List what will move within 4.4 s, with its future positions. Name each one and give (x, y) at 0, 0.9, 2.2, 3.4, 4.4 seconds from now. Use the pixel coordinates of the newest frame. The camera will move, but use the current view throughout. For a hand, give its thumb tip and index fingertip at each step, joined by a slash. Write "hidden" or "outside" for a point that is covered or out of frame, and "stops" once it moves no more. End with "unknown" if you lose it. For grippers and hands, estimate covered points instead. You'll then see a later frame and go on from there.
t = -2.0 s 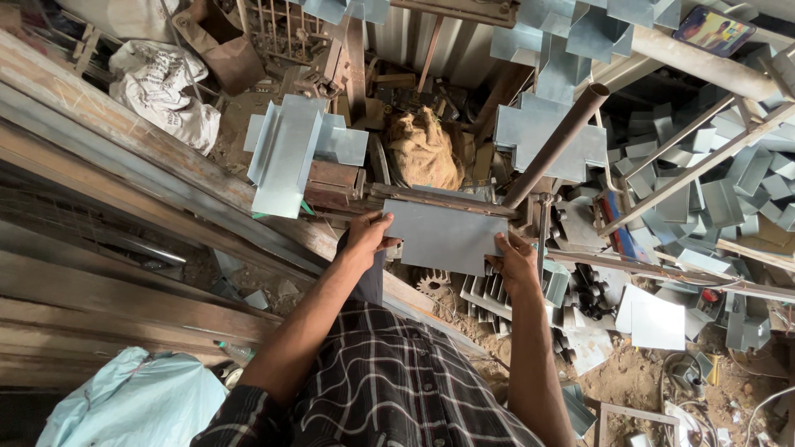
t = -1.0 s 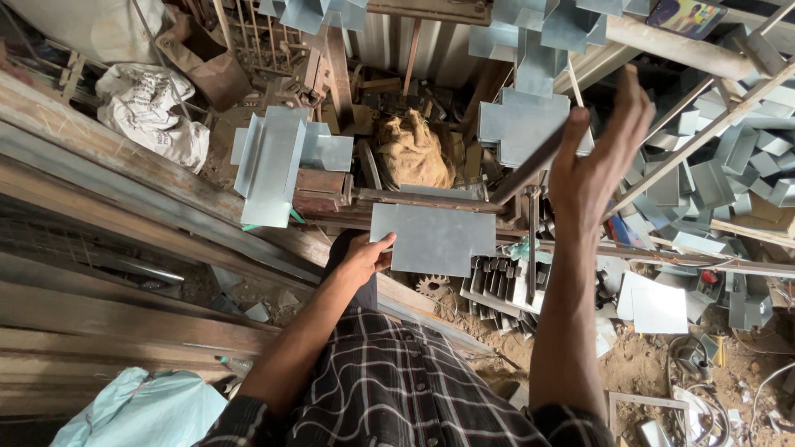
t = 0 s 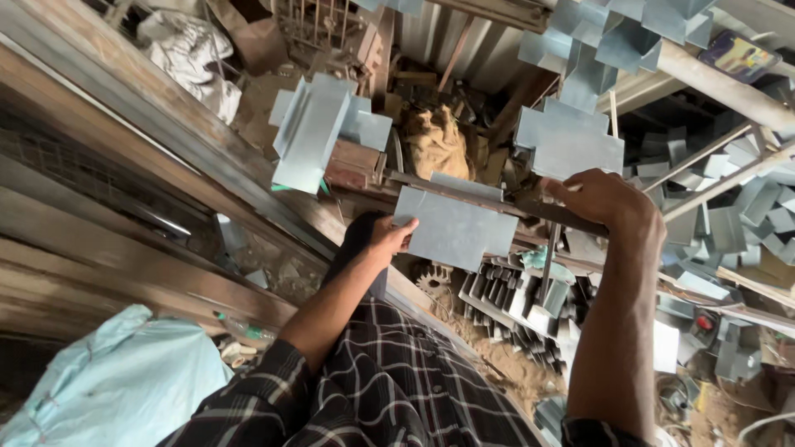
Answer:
notched galvanized metal sheet: (453, 227) (446, 218) (460, 225) (458, 210) (454, 217)
rusty pipe lever of bending machine: (565, 217) (518, 248) (510, 254) (509, 250) (512, 242)
left hand: (417, 222)/(414, 224) (416, 231)/(409, 221) (465, 208)/(453, 178) (470, 221)/(478, 183) (468, 223)/(474, 186)
right hand: (542, 185)/(563, 192) (506, 287)/(499, 278) (495, 290)/(519, 271) (500, 280)/(526, 252) (478, 262)/(499, 233)

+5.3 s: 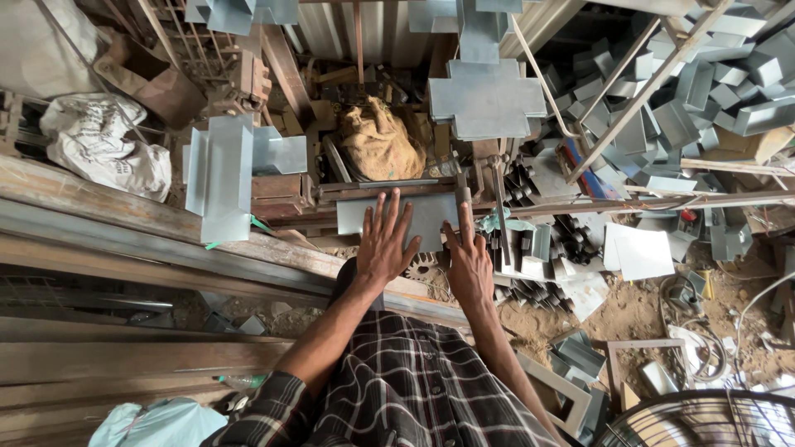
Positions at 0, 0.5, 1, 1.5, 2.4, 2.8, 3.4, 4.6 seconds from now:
notched galvanized metal sheet: (402, 219) (401, 220) (401, 220) (402, 220) (397, 219) (399, 218) (404, 220) (403, 187)
rusty pipe lever of bending machine: (465, 221) (465, 220) (464, 221) (465, 221) (464, 236) (466, 231) (487, 248) (484, 110)
left hand: (418, 235)/(406, 202) (418, 236)/(406, 201) (418, 236)/(405, 202) (418, 236)/(407, 202) (417, 237)/(403, 199) (415, 238)/(406, 200) (427, 236)/(415, 208) (440, 190)/(426, 160)
right hand: (456, 257)/(448, 223) (463, 259)/(446, 224) (461, 260)/(446, 224) (453, 258)/(448, 224) (445, 273)/(489, 238) (461, 266)/(492, 238) (533, 227)/(512, 226) (461, 210)/(488, 185)

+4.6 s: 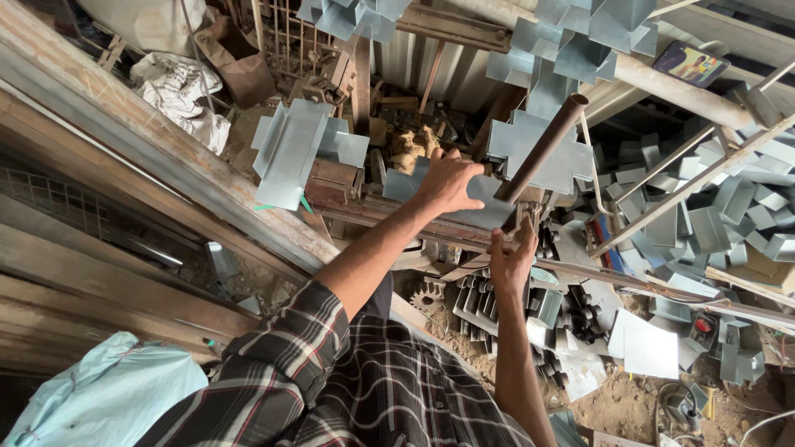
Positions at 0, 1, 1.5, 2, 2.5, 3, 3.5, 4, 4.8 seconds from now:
notched galvanized metal sheet: (447, 196) (436, 255) (471, 275) (462, 259) (448, 244) (444, 235) (446, 232) stops
left hand: (481, 208)/(475, 177) (427, 224)/(425, 237) (442, 261)/(448, 269) (392, 250)/(385, 229) (395, 243)/(394, 242) (389, 231)/(389, 230) (390, 224)/(393, 225) (389, 210)/(391, 212) (387, 210)/(390, 211)
right hand: (496, 231)/(527, 215) (494, 290)/(480, 282) (523, 263)/(484, 272) (466, 274)/(469, 274) (447, 255)/(449, 258) (448, 248)/(442, 252) (455, 248)/(453, 247) (446, 238)/(427, 240) (490, 238)/(455, 232)

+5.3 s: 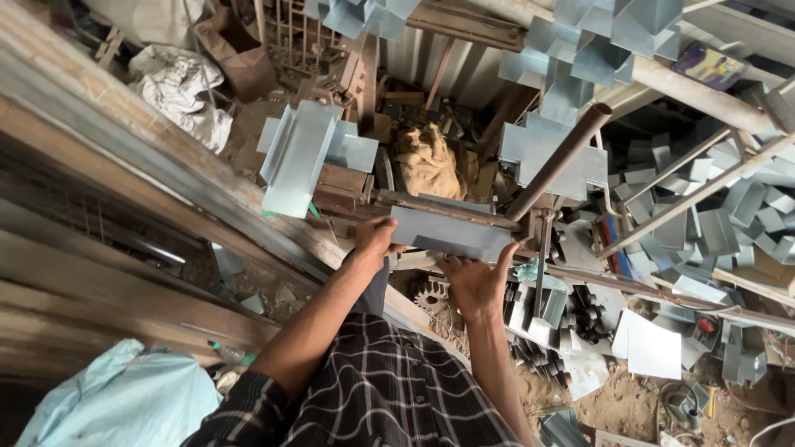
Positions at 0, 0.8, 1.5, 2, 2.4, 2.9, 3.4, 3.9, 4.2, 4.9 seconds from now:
rusty pipe lever of bending machine: (559, 161) (559, 161) (559, 161) (559, 161) (559, 161) (559, 161) (559, 161) (551, 231) stops
left hand: (395, 220)/(398, 219) (396, 215)/(398, 215) (396, 217)/(397, 216) (399, 219)/(401, 215) (399, 221)/(401, 217) (403, 226)/(403, 225) (400, 231)/(401, 230) (399, 233)/(400, 232) (392, 219)/(375, 214) (461, 211)/(451, 187)
right hand: (519, 249)/(472, 230) (509, 273)/(506, 266) (507, 269)/(506, 263) (507, 267)/(506, 261) (507, 267)/(508, 261) (508, 269)/(507, 263) (614, 206)/(669, 195) (595, 212)/(585, 222) (627, 168)/(580, 205) (537, 247)/(549, 231)

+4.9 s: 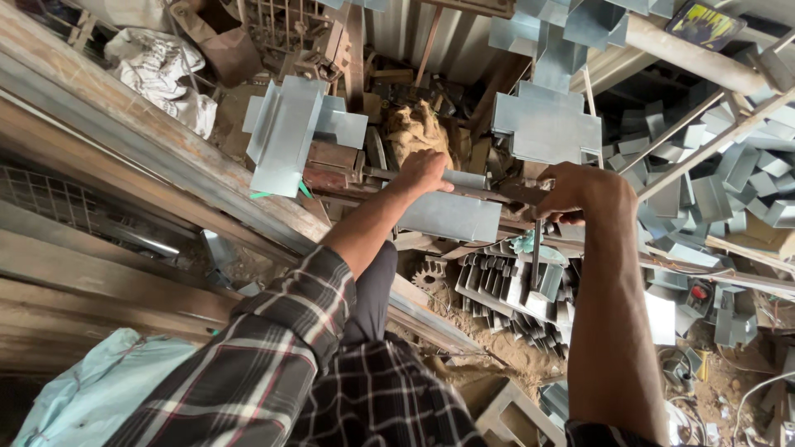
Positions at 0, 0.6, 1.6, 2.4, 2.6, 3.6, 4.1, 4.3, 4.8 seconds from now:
rusty pipe lever of bending machine: (547, 199) (510, 251) (497, 242) (498, 248) stops
right hand: (528, 218)/(539, 201) (509, 291)/(518, 266) (488, 286)/(507, 275) (484, 288)/(495, 290) stops

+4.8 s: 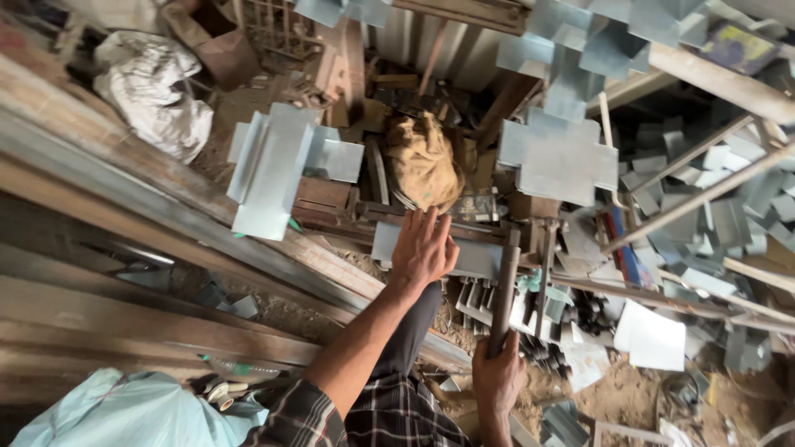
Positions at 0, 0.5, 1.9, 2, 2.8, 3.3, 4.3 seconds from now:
notched galvanized metal sheet: (439, 252) (437, 251) (446, 251) (445, 251) (449, 254) (442, 250) (462, 216)
rusty pipe lever of bending machine: (503, 296) (503, 293) (511, 297) (510, 296) (513, 315) (511, 315) (578, 173)
left hand: (446, 234)/(440, 213) (448, 234)/(442, 214) (454, 235)/(446, 215) (454, 235)/(447, 217) (479, 279)/(469, 252) (447, 291)/(464, 259) (486, 232)/(481, 183)
right hand: (490, 337)/(502, 340) (489, 333)/(500, 337) (494, 336)/(504, 342) (496, 336)/(506, 342) (508, 334)/(525, 320) (509, 330)/(524, 318) (507, 250)/(536, 235)

